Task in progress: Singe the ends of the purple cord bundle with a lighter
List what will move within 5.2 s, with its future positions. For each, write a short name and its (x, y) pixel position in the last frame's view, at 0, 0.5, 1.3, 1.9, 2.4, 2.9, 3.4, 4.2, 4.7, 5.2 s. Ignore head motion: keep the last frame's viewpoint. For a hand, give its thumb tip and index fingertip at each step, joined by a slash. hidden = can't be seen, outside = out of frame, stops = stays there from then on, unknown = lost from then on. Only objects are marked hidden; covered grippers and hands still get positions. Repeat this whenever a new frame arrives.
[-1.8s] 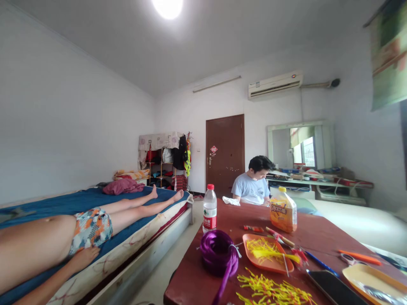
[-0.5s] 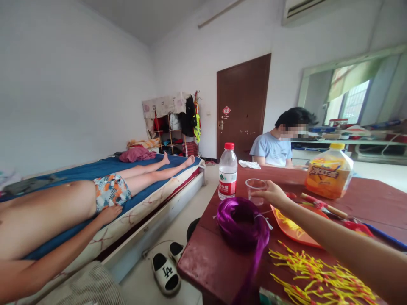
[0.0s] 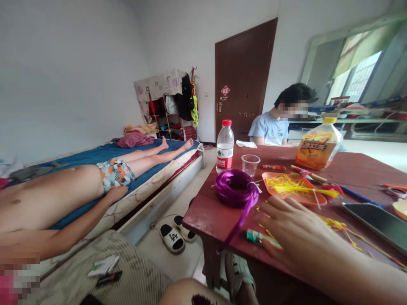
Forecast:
green lighter: (262, 240) outside outside outside outside outside outside outside outside outside
right hand: (259, 229)/(256, 227) outside outside outside outside unknown

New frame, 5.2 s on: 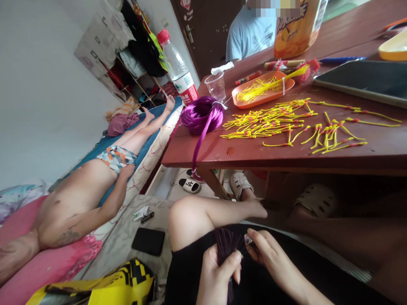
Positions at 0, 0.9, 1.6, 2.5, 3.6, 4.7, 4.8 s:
green lighter: (251, 243) (260, 243) (261, 240) (257, 238) (253, 241) stops
left hand: (240, 249)/(238, 268) (238, 246)/(240, 258) (241, 245)/(244, 263) (232, 241)/(234, 266) (234, 244)/(235, 267) stops
right hand: (245, 228)/(259, 256) (233, 243)/(236, 253) (232, 240)/(237, 246) (251, 223)/(254, 249) (248, 226)/(258, 252) (245, 225)/(258, 258) (245, 224)/(258, 257)

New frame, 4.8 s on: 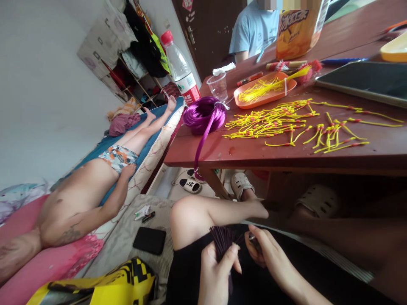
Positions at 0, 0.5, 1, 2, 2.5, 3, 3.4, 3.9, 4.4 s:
green lighter: (254, 241) (254, 241) (253, 241) (380, 169) outside stops
red lighter: hidden hidden hidden hidden (381, 180) (288, 219) (249, 235) stops
right hand: (247, 223)/(259, 255) (248, 223)/(259, 255) (248, 225)/(257, 251) (375, 178)/(356, 165) unknown

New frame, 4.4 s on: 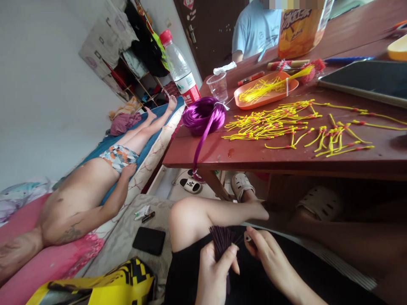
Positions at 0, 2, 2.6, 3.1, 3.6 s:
red lighter: (250, 240) (251, 231) (243, 242) (247, 238) (245, 238)
dark purple cord bundle: (222, 244) (207, 257) (214, 245) (218, 242) (218, 243)
left hand: (235, 241)/(240, 267) (225, 253)/(225, 282) (227, 244)/(231, 264) (231, 243)/(233, 257) (230, 243)/(233, 261)
right hand: (247, 225)/(257, 251) (261, 213)/(254, 226) (239, 224)/(251, 250) (244, 223)/(255, 248) (243, 224)/(253, 250)

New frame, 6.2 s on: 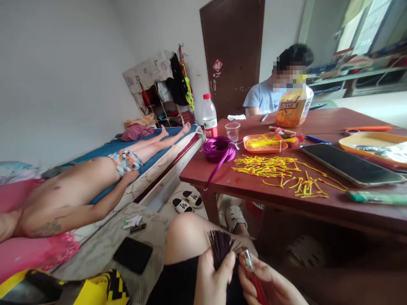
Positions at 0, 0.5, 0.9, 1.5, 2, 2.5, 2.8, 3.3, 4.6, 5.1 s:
red lighter: (253, 273) (253, 267) (252, 268) (251, 270) (262, 253) (243, 281) (243, 289) (262, 266) (258, 270) (262, 271)
dark purple cord bundle: (221, 249) (233, 250) (227, 248) (234, 258) (229, 268) (223, 268) (225, 265) (235, 282) (233, 284) (232, 279)
left hand: (235, 250)/(234, 267) (247, 255)/(246, 252) (240, 252)/(241, 256) (245, 261)/(247, 260) (237, 265)/(242, 263) (229, 253)/(232, 261) (230, 255)/(232, 257) (241, 286)/(244, 273) (243, 282)/(243, 273) (244, 274)/(244, 274)
right hand: (253, 266)/(243, 268) (248, 263)/(238, 255) unknown

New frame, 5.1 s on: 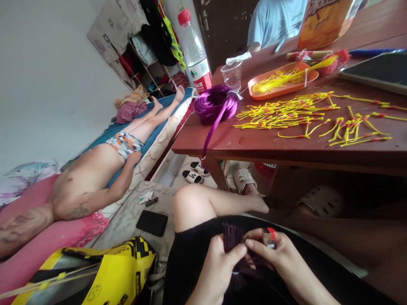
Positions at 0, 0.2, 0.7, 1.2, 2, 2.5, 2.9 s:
red lighter: (270, 238) (270, 238) (272, 238) (273, 238) (255, 234) stops
dark purple cord bundle: (236, 248) (235, 248) (235, 245) (234, 243) (229, 241) stops
left hand: (249, 242)/(249, 241) (247, 242)/(248, 241) (249, 237)/(249, 245) (247, 235)/(253, 257) (236, 229)/(240, 249) stops
right hand: (245, 243)/(245, 246) (244, 243)/(245, 245) (245, 239)/(248, 248) (247, 238)/(252, 254) (249, 218)/(260, 250) stops

